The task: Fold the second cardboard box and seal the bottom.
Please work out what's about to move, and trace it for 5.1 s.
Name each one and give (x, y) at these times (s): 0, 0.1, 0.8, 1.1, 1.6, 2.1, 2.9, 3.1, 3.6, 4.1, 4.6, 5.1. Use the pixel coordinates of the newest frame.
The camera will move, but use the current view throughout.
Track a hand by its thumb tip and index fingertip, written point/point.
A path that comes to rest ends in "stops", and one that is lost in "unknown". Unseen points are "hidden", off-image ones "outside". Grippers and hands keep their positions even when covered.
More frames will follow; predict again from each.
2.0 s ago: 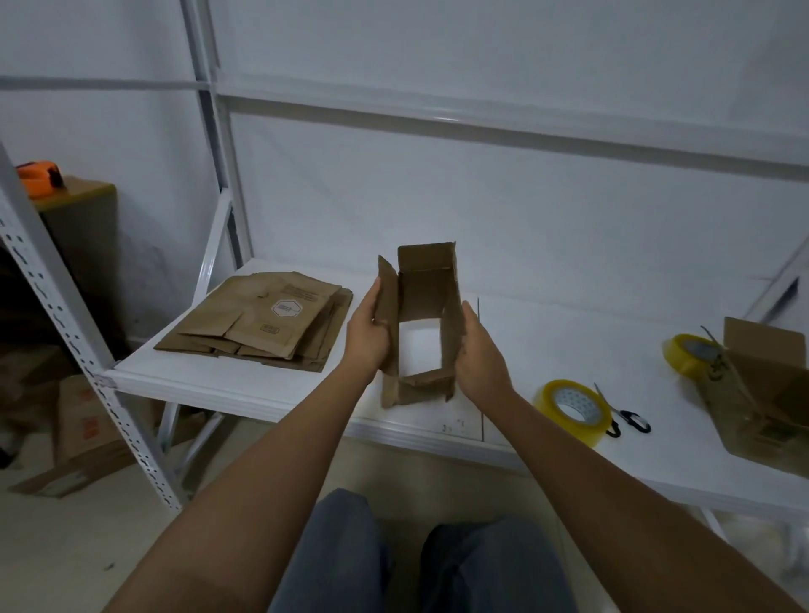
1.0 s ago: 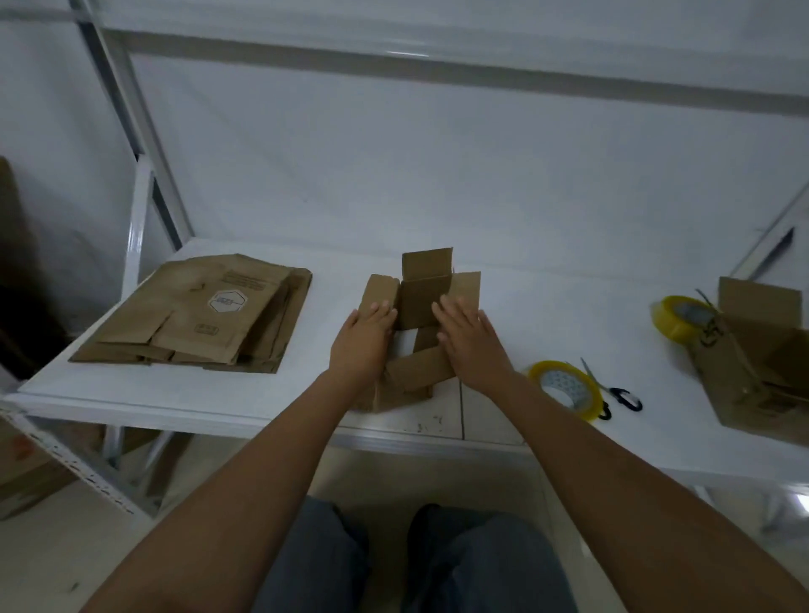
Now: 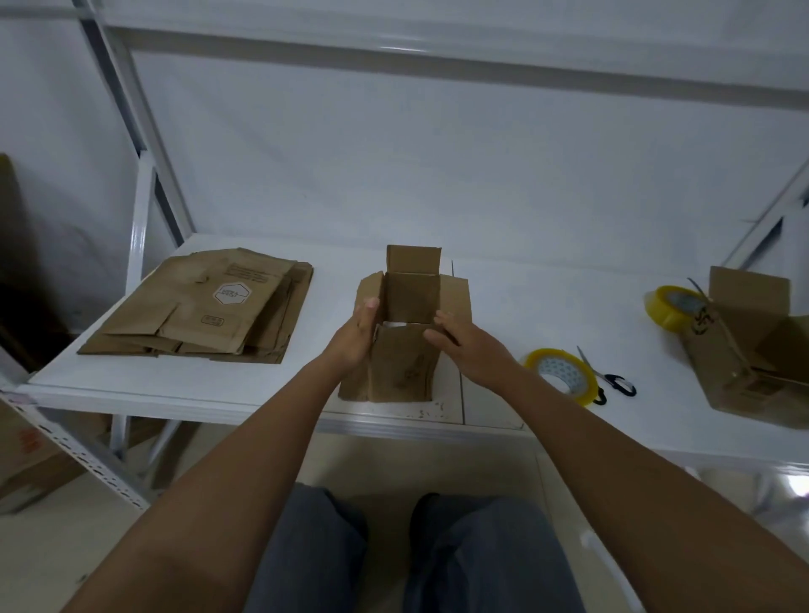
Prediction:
small brown cardboard box: (407, 331) (406, 331) (411, 326) (409, 325) (415, 330) (416, 334) (424, 331) (426, 330) (430, 340) (438, 359) (424, 349) (430, 351)
left hand: (376, 298)/(376, 298) (371, 298)/(380, 300) (388, 321)/(381, 292) (386, 320)/(379, 291) (388, 321)/(383, 292) (400, 329)/(372, 301) (438, 327)/(412, 300) (441, 337)/(417, 304) (446, 341)/(424, 307) (438, 360)/(441, 312) (453, 355)/(439, 308) (460, 349)/(457, 315)
right hand: (425, 332)/(435, 314) (423, 328)/(433, 310) (410, 300)/(428, 263) (418, 268)/(431, 246) (453, 287)/(448, 284) (444, 314)/(441, 303) (445, 329)/(449, 310) (452, 321)/(449, 305) (457, 301)/(456, 284) (489, 328)/(490, 310) (476, 334)/(484, 313) (520, 364)/(533, 347)

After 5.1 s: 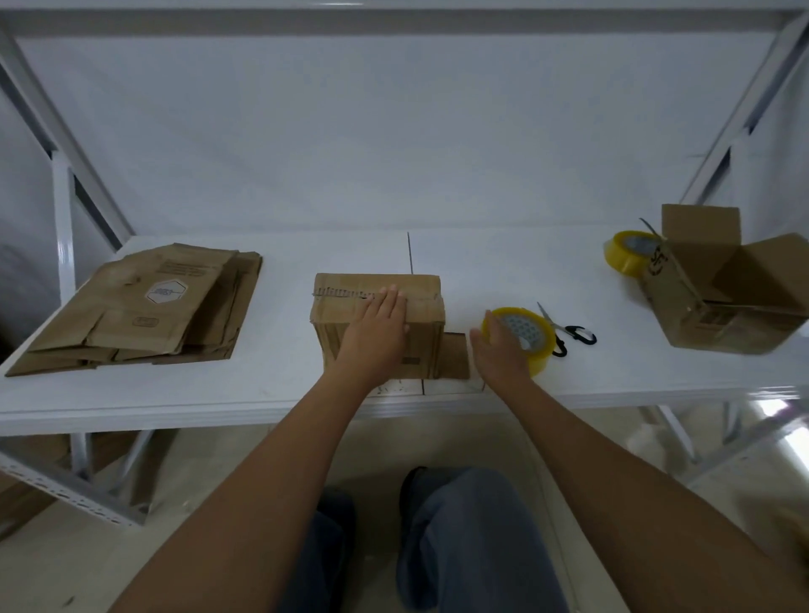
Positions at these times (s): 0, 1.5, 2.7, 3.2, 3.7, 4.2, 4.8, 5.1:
yellow roll of packing tape: (520, 339) (481, 376) (414, 323) (375, 254) (357, 265) (367, 273) stops
left hand: (405, 318)/(400, 284) (431, 277)/(463, 298) (320, 286)/(331, 291) (301, 249)/(306, 253) (299, 285)/(305, 286) (277, 297)/(280, 296) (299, 310)/(306, 309) (305, 315)/(313, 315)
right hand: (473, 326)/(486, 308) (460, 360)/(474, 308) (393, 338)/(392, 257) (345, 263)/(352, 216) (329, 263)/(330, 232) (319, 282)/(322, 254) (329, 261)/(333, 246) (323, 262)/(331, 247)

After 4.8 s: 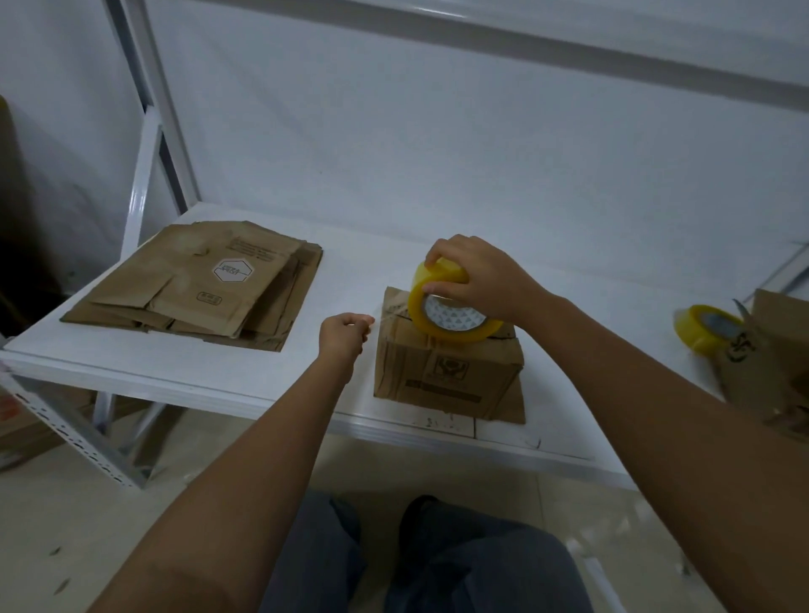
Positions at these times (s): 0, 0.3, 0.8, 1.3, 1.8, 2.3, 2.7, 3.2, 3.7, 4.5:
yellow roll of packing tape: (455, 302) (452, 303) (451, 303) (450, 299) (470, 303) (481, 307) (529, 310) (576, 393) (547, 408) (536, 408)
left hand: (365, 321)/(372, 321) (369, 327)/(376, 328) (396, 320)/(404, 311) (412, 328)/(413, 295) (420, 334)/(411, 299) (433, 334)/(438, 313) (441, 346)/(428, 300) (444, 353)/(437, 305) (496, 362)/(457, 309) (530, 366)/(529, 340)
right hand: (423, 285)/(428, 269) (416, 284)/(424, 269) (418, 282)/(425, 267) (443, 280)/(434, 247) (459, 289)/(456, 260) (468, 286)/(461, 253) (514, 302)/(506, 259) (555, 381)/(537, 339) (528, 388)/(524, 345) (517, 383)/(519, 345)

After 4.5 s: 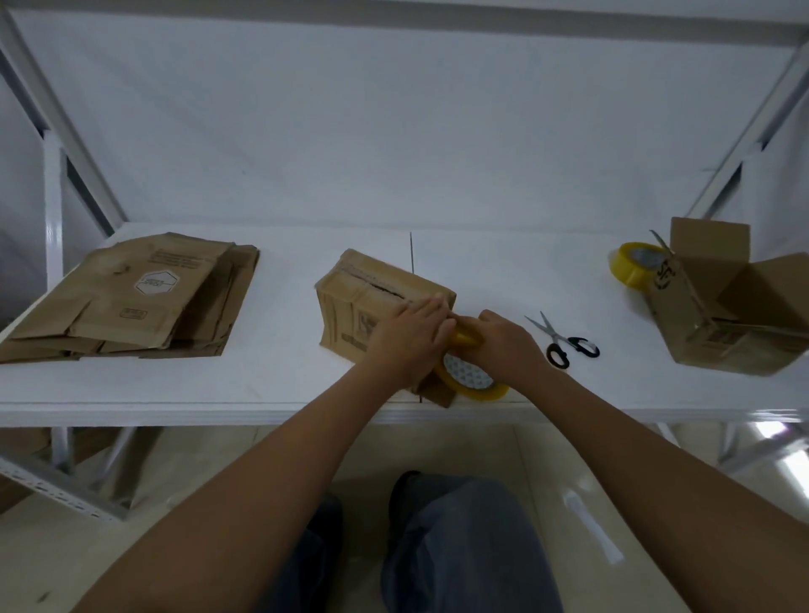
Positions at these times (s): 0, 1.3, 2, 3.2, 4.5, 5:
small brown cardboard box: (382, 316) (365, 285) (362, 283) stops
yellow roll of packing tape: (471, 363) (389, 349) (390, 361) (387, 359) (371, 370) (361, 370)
black-handled scissors: (560, 341) (560, 341) (560, 341) (524, 362) (411, 313) (403, 317)
left hand: (449, 322)/(450, 299) (374, 280)/(382, 261) (376, 290)/(374, 257) (392, 306)/(378, 264) (362, 329)/(361, 329) (356, 327)/(354, 330)
right hand: (447, 341)/(445, 306) (388, 314)/(395, 307) (398, 323)/(400, 318) (523, 374)/(532, 364) (402, 320)/(411, 328) (397, 324)/(400, 329)

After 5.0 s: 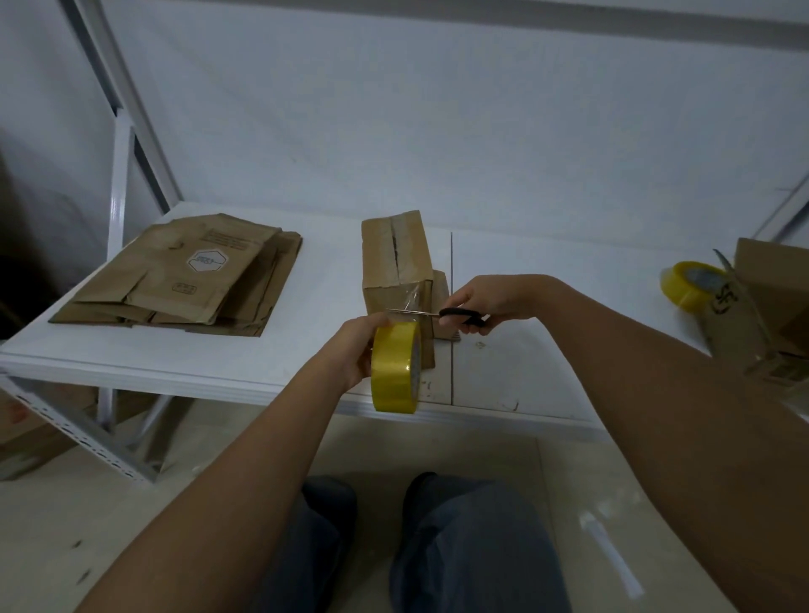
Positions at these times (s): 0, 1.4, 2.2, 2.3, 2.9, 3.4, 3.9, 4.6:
yellow roll of packing tape: (396, 365) (381, 382) (367, 360) (368, 359) (368, 364) (364, 371) (365, 374) (343, 404)
black-handled scissors: (446, 316) (489, 372) (497, 379) stops
left hand: (397, 322)/(394, 325) (379, 337)/(380, 333) (365, 316)/(367, 312) (367, 311)/(367, 310) (365, 318)/(365, 313) (360, 332)/(360, 318) (354, 349)/(351, 329) (306, 350)/(290, 346)
right hand: (438, 322)/(440, 328) (489, 386)/(485, 356) (409, 284)/(399, 267) (409, 289)/(398, 265) (397, 296)/(399, 267) (409, 314)/(399, 261) (372, 361)/(388, 339) (309, 421)/(334, 354)

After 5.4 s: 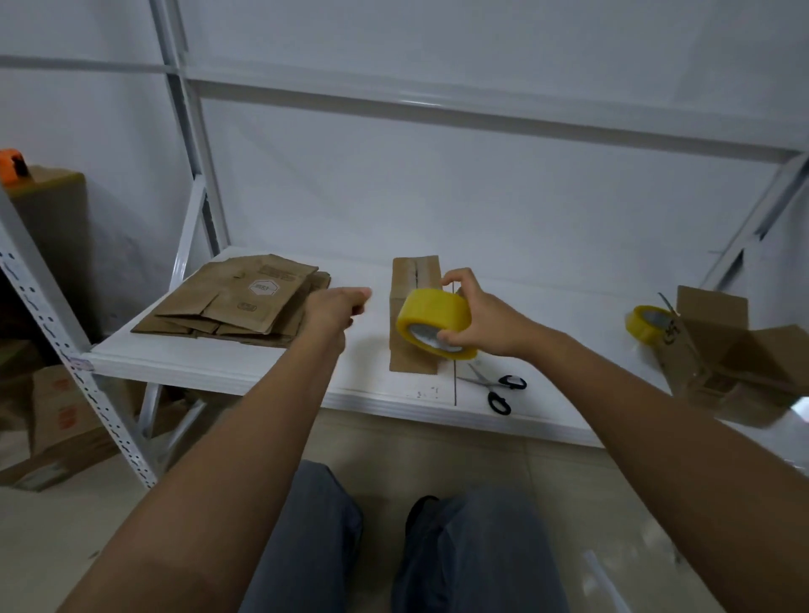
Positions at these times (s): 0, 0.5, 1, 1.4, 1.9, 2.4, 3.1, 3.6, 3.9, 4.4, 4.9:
yellow roll of packing tape: (436, 324) (490, 309) (478, 303) (477, 311) (472, 323) (466, 326) (428, 337) (419, 342) (392, 361) (387, 353) (386, 353)
left hand: (369, 293)/(366, 297) (366, 291)/(362, 298) (363, 288)/(358, 293) (366, 301)/(364, 303) (389, 310)/(392, 311) (381, 308)/(387, 314) (408, 295)/(411, 284) (414, 301)/(414, 289) (386, 318)/(391, 305) (383, 309)/(392, 297) (380, 297)/(391, 286)
right hand: (434, 336)/(438, 283) (476, 319)/(473, 291) (464, 309)/(457, 287) (460, 314)/(439, 287) (463, 324)/(444, 294) (457, 325)/(439, 294) (417, 325)/(416, 293) (409, 330)/(418, 314) (379, 341)/(388, 330) (387, 332)/(388, 322) (386, 318)/(383, 326)

